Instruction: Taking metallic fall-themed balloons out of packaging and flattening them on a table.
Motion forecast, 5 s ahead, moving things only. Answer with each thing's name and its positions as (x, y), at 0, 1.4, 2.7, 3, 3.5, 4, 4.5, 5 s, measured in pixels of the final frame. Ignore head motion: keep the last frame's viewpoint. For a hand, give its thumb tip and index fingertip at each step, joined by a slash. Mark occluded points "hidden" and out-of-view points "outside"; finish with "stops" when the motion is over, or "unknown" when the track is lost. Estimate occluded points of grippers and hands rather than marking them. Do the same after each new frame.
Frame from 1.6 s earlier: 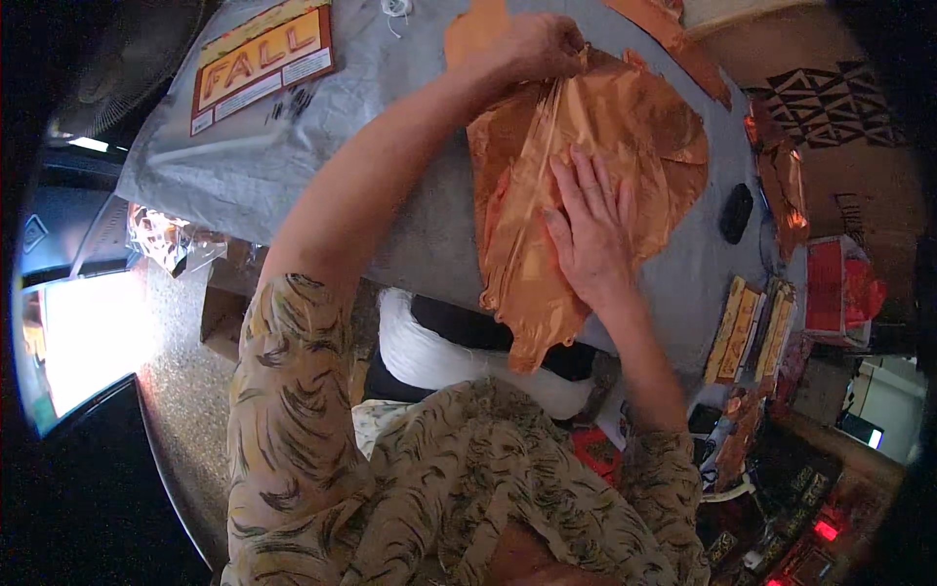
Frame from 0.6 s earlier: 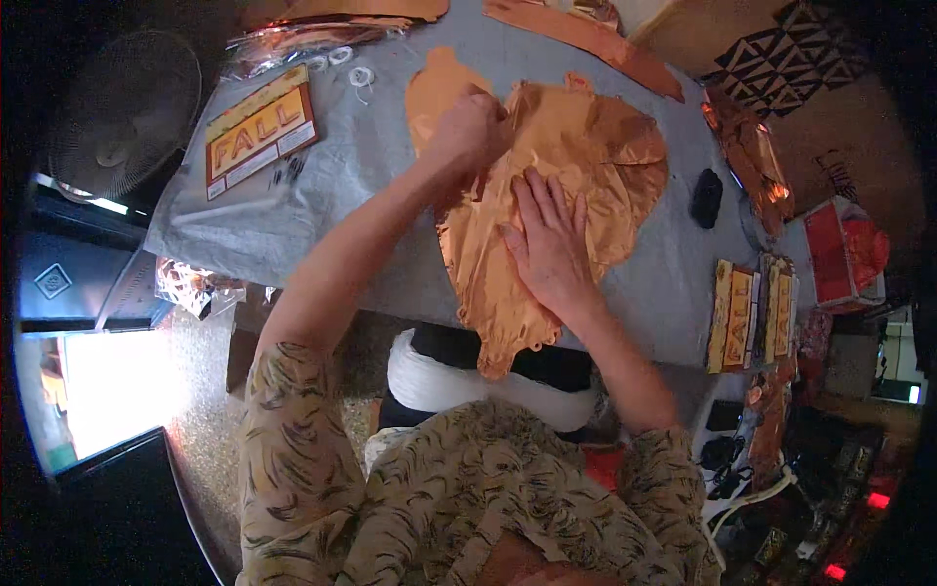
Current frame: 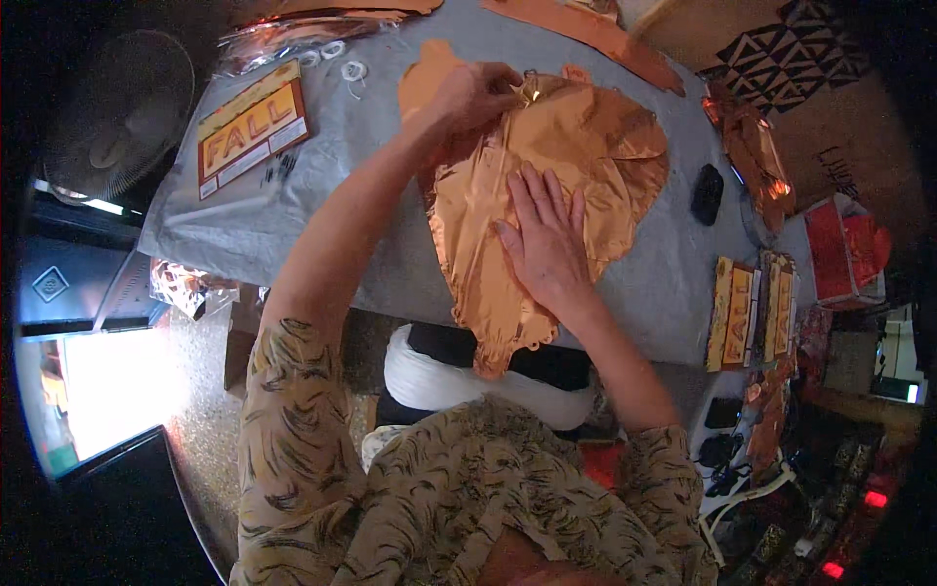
left hand: (520, 98)/(515, 80) (504, 82)/(499, 73) (425, 77)/(407, 68) (428, 155)/(378, 146) (456, 120)/(438, 120) (500, 150)/(515, 131) (496, 159)/(515, 136) (503, 157)/(527, 131)
right hand: (502, 226)/(518, 177) (494, 222)/(502, 173) (493, 225)/(506, 176) (489, 223)/(502, 175) (484, 222)/(496, 173) (488, 229)/(504, 193) (490, 231)/(503, 194) (478, 296)/(475, 256)

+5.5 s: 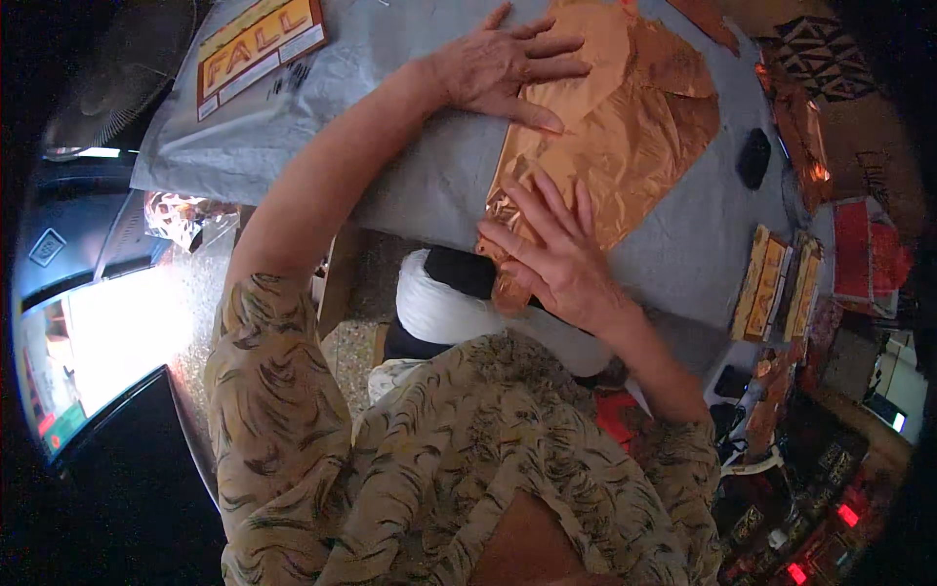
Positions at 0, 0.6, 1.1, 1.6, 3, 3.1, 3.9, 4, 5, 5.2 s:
left hand: (557, 130)/(590, 60) (555, 128)/(593, 68) (590, 100)/(602, 48) (604, 90)/(621, 52) (609, 96)/(628, 78) (612, 96)/(633, 78) (611, 97)/(636, 77) (611, 98)/(636, 72) (617, 100)/(627, 49) (616, 100)/(620, 46)
right hand: (512, 263)/(485, 224) (529, 229)/(509, 185) (513, 232)/(500, 196) (517, 225)/(504, 190) (658, 45)/(648, 32) (666, 63)/(660, 45) (644, 103)/(642, 68) (644, 104)/(644, 70) (636, 102)/(637, 65) (633, 103)/(635, 65)

